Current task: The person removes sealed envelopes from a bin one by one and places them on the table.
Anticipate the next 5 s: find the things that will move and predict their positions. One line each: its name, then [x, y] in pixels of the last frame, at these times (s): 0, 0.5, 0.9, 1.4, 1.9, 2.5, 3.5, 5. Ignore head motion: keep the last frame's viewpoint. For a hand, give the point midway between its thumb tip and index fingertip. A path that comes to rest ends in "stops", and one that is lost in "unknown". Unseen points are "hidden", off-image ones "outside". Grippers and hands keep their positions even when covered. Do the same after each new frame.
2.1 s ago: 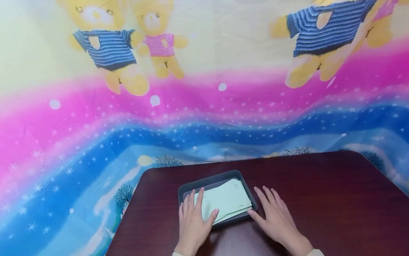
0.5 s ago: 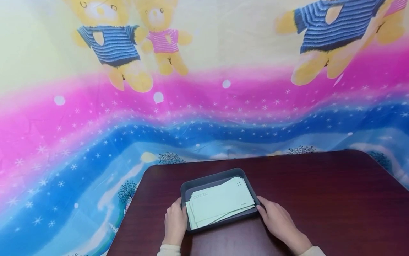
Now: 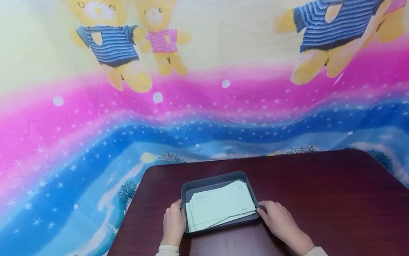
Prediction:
dark gray plastic bin: [220, 203] [222, 207] stops
pale green envelope: [220, 203] [223, 207] [225, 209] stops
left hand: [183, 205] [185, 207] [186, 207] [187, 207] [190, 205] [192, 198] [206, 201] [212, 205]
right hand: [260, 210] [264, 218] [270, 222] [273, 224] [268, 221] [255, 206] [236, 207] [235, 204]

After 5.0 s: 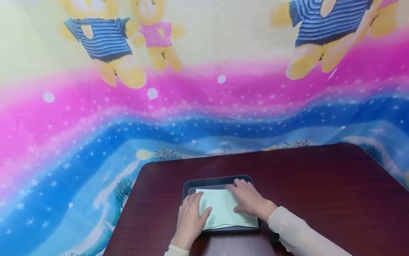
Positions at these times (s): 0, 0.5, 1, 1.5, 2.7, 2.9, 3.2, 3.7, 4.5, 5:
pale green envelope: [223, 207] [223, 207] [225, 204] [227, 197] [244, 184] [249, 182] [259, 179] [278, 177] [304, 175] [314, 177]
left hand: [208, 201] [208, 200] [208, 200] [208, 199] [219, 198] [222, 198] [227, 198] [234, 197] [245, 199] [251, 200]
right hand: [232, 199] [232, 195] [232, 190] [234, 185] [254, 173] [261, 172] [272, 168] [292, 166] [320, 165] [330, 167]

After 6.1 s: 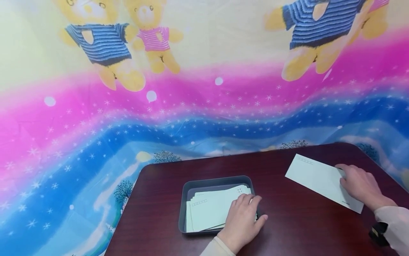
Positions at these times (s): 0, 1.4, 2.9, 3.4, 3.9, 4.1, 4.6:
pale green envelope: [325, 181] [329, 185] [333, 176] [332, 170] [336, 169] stops
left hand: [266, 207] [280, 210] [285, 211] [287, 211] [292, 214] stops
right hand: [341, 173] [327, 181] [320, 186] [324, 183] [329, 181] stops

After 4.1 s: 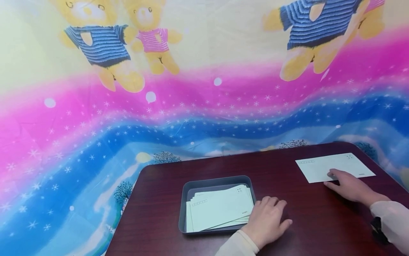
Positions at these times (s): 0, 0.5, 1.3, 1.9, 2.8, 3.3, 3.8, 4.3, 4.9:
left hand: [292, 213] [289, 212] [276, 208] [263, 204] [241, 202] [225, 199] [216, 200] [207, 199] [203, 198]
right hand: [328, 180] [326, 178] [300, 175] [286, 184] [267, 193] [258, 198] [248, 200] [241, 203] [235, 203]

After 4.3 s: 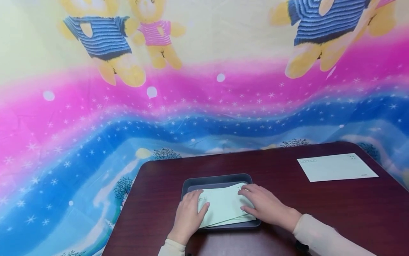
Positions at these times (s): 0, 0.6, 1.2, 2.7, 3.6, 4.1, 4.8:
pale green envelope: [220, 203] [220, 203] [220, 204] [221, 205] [223, 202] [225, 195] [227, 188]
left hand: [208, 197] [203, 196] [204, 194] [202, 192] [202, 191] stops
right hand: [242, 201] [235, 202] [232, 202] [233, 190] [234, 187] [237, 182] [239, 176]

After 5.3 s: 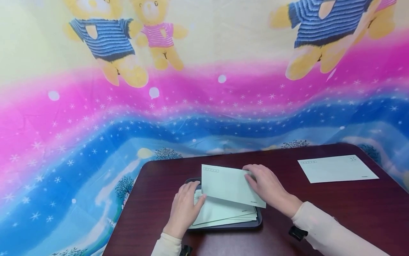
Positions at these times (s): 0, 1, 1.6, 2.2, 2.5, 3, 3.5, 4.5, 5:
pale green envelope: [233, 186] [244, 182] [251, 181] [260, 180] [263, 179] [270, 179] [279, 178] [287, 180] [287, 179]
left hand: [205, 189] [212, 191] [214, 193] [218, 195] [220, 196] [223, 198] [225, 198] [231, 198] [231, 198]
right hand: [246, 174] [258, 171] [267, 170] [277, 170] [280, 169] [287, 169] [297, 168] [305, 170] [306, 169]

